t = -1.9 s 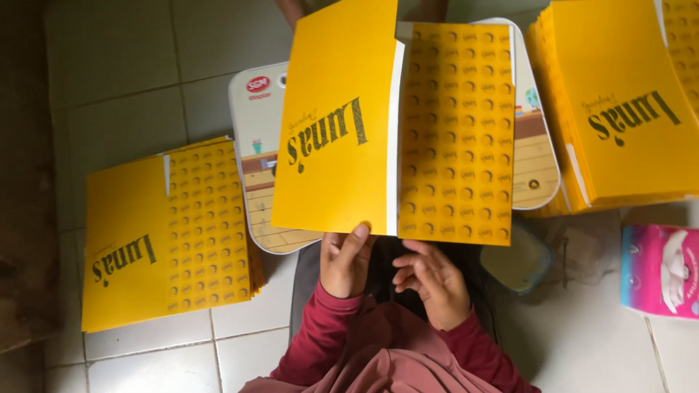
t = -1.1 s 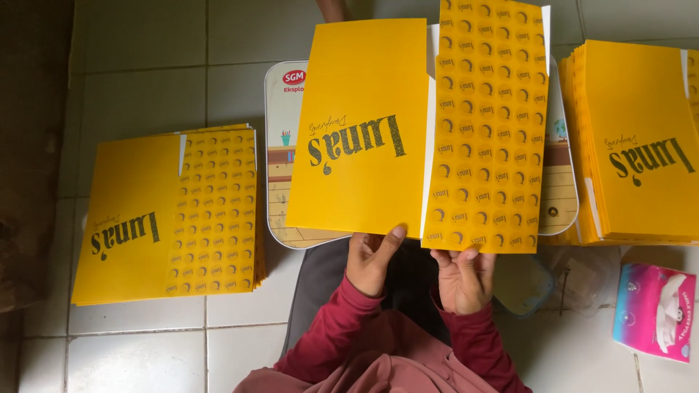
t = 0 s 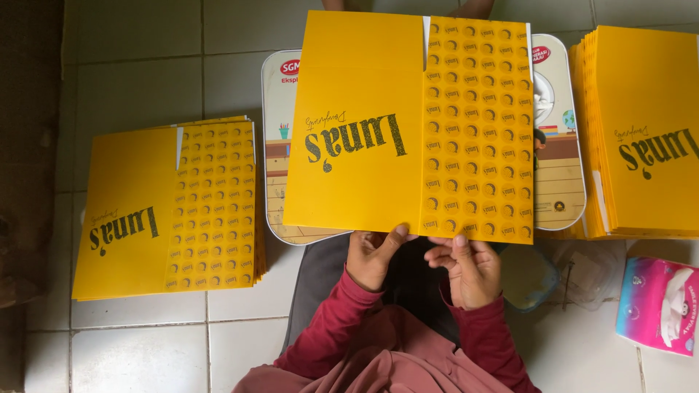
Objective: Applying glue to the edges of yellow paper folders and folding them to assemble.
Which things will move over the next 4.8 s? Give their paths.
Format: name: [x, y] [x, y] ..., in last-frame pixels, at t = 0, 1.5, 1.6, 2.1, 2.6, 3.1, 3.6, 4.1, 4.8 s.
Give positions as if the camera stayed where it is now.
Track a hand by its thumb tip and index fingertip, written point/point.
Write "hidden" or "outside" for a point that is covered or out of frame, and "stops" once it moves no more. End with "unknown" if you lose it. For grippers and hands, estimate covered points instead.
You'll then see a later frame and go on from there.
yellow Luna's paper folder: [413, 127] [416, 124] [417, 123] [420, 119] [419, 120] [418, 119] [418, 117] [420, 112] [413, 111]
left hand: [404, 231]/[400, 212] [403, 224]/[410, 217] [405, 225]/[410, 215] [419, 260]/[429, 241] [425, 125]/[427, 105] [425, 127]/[428, 109] [430, 160]/[426, 109] [429, 159]/[429, 108] [417, 156]/[420, 107]
right hand: [462, 238]/[453, 237] [430, 214]/[421, 220] [431, 214]/[423, 220] [431, 217]/[429, 221] [425, 216]/[419, 220] [423, 214]/[417, 219] [422, 215]/[417, 216] stops

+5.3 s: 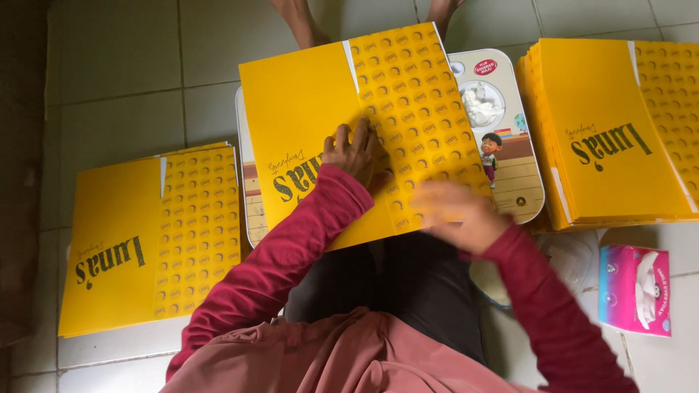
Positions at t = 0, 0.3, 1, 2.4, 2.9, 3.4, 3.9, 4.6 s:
crumpled white tissue: [481, 107] [493, 104] [385, 199] [404, 222] [391, 224] [383, 208] [374, 135] [368, 154]
left hand: [386, 175]/[369, 131] [386, 175]/[370, 130] [387, 175]/[370, 135] [394, 180]/[376, 128] [390, 178]/[374, 129] [373, 156]/[374, 124] [369, 154]/[371, 121] [364, 153]/[367, 120]
right hand: [418, 223]/[418, 200] [482, 110]/[488, 105] [396, 208]/[382, 207] [413, 235]/[404, 232] [402, 247]/[390, 236] [396, 224]/[384, 216] [392, 150]/[375, 143] [386, 167]/[371, 164]

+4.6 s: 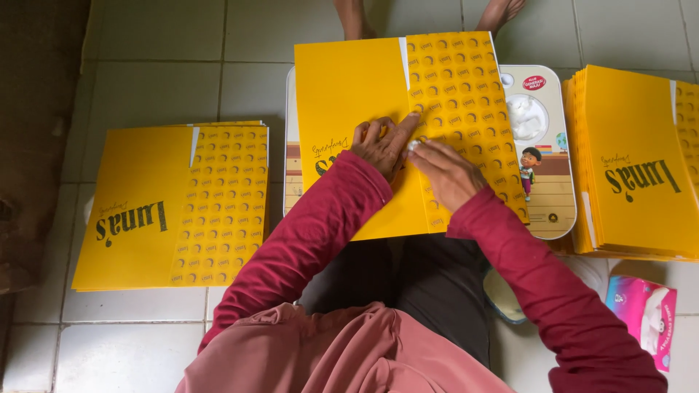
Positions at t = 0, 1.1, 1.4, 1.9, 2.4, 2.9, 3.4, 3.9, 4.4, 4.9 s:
yellow Luna's paper folder: [407, 133] [403, 145] [402, 147] [400, 146] [401, 147] [401, 147] [408, 146] stops
crumpled white tissue: [414, 146] [486, 88] [503, 74] [500, 66] [509, 60] [507, 62] [422, 187] [415, 142] [419, 128] [423, 144]
right hand: [426, 163]/[411, 158] [524, 66]/[508, 62] [494, 66]/[491, 59] [487, 58]/[490, 55] [495, 52]/[503, 42] [493, 55]/[499, 46] [434, 210]/[411, 197] [431, 143]/[411, 142] [428, 146]/[407, 137] [424, 170]/[413, 160]

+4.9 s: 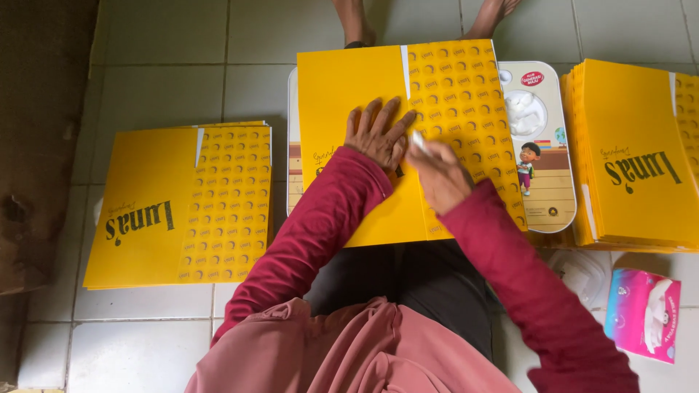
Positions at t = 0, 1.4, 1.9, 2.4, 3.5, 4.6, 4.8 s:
yellow Luna's paper folder: [406, 142] [403, 140] [401, 137] [403, 138] [404, 151] [174, 216] [157, 203]
crumpled white tissue: [419, 141] [430, 215] [418, 179] [420, 167] [463, 252] [305, 312] [262, 289]
left hand: [399, 133]/[411, 111] [421, 168]/[409, 114] [418, 161]/[406, 109] [413, 155]/[406, 111] [395, 136]/[403, 111] [59, 326]/[23, 311] [73, 279]/[46, 282]
right hand: [421, 166]/[411, 156] [433, 243]/[425, 232] [421, 201]/[406, 192] [416, 182]/[407, 175] [476, 260]/[466, 254] [276, 303]/[283, 274] [236, 280]/[247, 261]

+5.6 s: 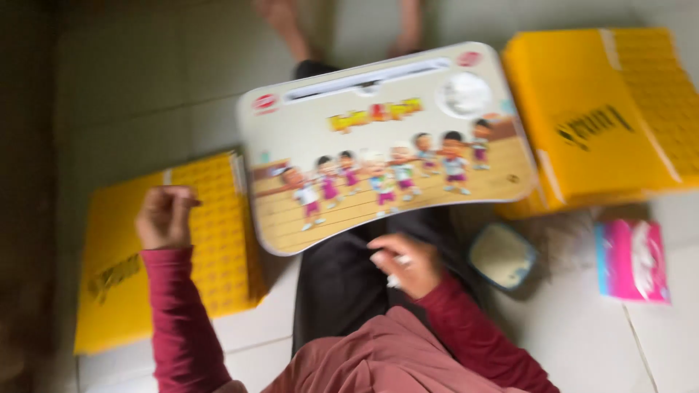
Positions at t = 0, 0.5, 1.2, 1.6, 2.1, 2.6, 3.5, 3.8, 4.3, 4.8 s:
yellow Luna's paper folder: [617, 111] [617, 111] [576, 132] [451, 125] [371, 135] [371, 142] [357, 147] [359, 152] [358, 142] [360, 141]
crumpled white tissue: [399, 269] [475, 256] [581, 238] hidden hidden hidden [517, 122] [478, 112] stops
left hand: [189, 190]/[187, 192] [545, 193]/[552, 194] [551, 168]/[540, 152] [393, 211]/[400, 190] [354, 261]/[364, 248] [387, 257]/[398, 243] [341, 234]/[356, 220] [354, 236]/[363, 225] [348, 230]/[351, 220] [351, 231]/[352, 217]
right hand: [378, 256]/[370, 246] [553, 192]/[592, 164] [559, 214]/[595, 191] [517, 226]/[523, 228] [417, 227]/[414, 200] [429, 222]/[425, 217] [528, 123]/[534, 92] [526, 119]/[539, 89] [536, 289]/[548, 279] [554, 275]/[562, 263]

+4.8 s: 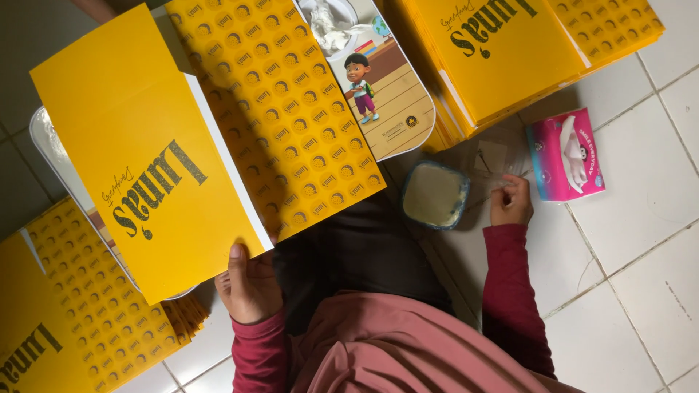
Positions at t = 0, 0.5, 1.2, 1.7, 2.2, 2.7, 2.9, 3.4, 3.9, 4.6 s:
yellow Luna's paper folder: [210, 131] [209, 130] [208, 134] [206, 133] [204, 133] [219, 143] [211, 149] stops
thin glue applicator stick: [487, 167] [501, 155] [439, 197] [449, 192] [446, 192] [185, 322] [135, 342] [112, 341] [118, 321] [126, 291]
left hand: [235, 251]/[235, 231] [236, 253]/[236, 236] [235, 252]/[235, 238] [235, 253]/[235, 237] [244, 251]/[234, 236] [273, 254]/[254, 233] [271, 256]/[264, 240] [268, 259]/[264, 245] stops
right hand: [498, 193]/[504, 178] [527, 153]/[526, 155] [445, 191]/[445, 191] [468, 183]/[470, 183] [479, 175]/[482, 172] [324, 244]/[325, 241] [300, 248]/[296, 251] [299, 245]/[285, 255] [292, 221]/[278, 234] [283, 202]/[267, 212]

